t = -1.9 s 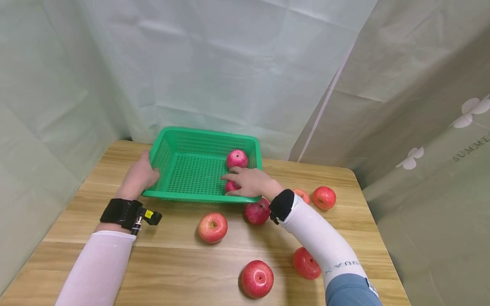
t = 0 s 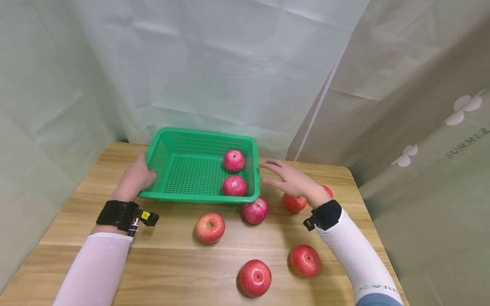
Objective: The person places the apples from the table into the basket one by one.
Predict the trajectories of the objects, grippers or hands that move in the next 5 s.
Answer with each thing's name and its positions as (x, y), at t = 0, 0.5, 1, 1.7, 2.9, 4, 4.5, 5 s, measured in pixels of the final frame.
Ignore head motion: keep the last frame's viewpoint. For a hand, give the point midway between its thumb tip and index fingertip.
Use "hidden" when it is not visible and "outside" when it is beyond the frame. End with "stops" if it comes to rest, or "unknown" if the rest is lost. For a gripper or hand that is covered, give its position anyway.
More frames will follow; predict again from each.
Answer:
orange-red apple: (325, 194) (325, 194) (325, 194) (320, 197) (327, 197) (325, 197) (326, 184) (315, 174)
right hand: (253, 173) (264, 172) (287, 171) (304, 197) (314, 199) (313, 200) (313, 186) (301, 175)

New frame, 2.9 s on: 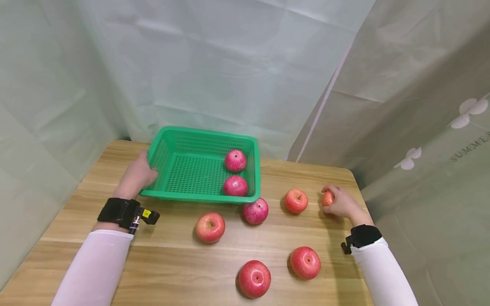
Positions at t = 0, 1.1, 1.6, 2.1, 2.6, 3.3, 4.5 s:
orange-red apple: (328, 199) (327, 199) (327, 186) (317, 175) (299, 171) (268, 164) (245, 156)
right hand: (315, 201) (314, 202) (314, 187) (302, 177) (284, 173) (254, 165) (231, 158)

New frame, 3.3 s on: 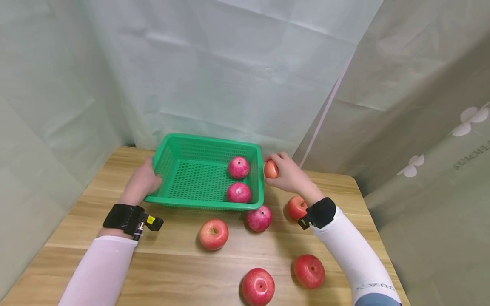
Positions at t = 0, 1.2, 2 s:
orange-red apple: (272, 170) (249, 162) (230, 168)
right hand: (258, 172) (235, 164) (216, 170)

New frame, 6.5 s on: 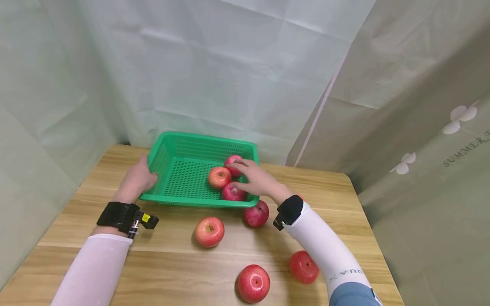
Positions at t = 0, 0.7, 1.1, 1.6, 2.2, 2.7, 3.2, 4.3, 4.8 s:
right hand: (222, 177) (249, 182) (266, 199) (287, 219) (292, 257) (290, 269) (287, 272) (282, 274) (282, 273)

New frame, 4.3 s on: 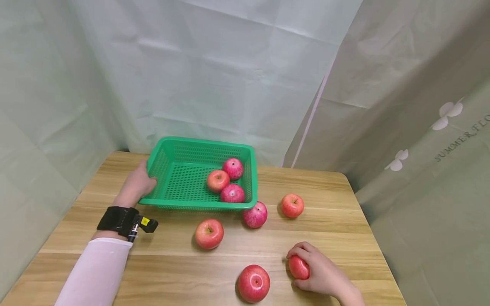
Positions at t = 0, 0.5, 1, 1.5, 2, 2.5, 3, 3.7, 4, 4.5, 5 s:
red apple: (301, 266) (300, 266) (300, 267) (300, 266) (300, 262) (301, 256) (302, 253) (302, 249) (297, 239) (268, 195) (242, 171)
right hand: (282, 273) (282, 272) (281, 269) (282, 269) (282, 264) (283, 258) (283, 256) (284, 253) (279, 244) (254, 199) (228, 172)

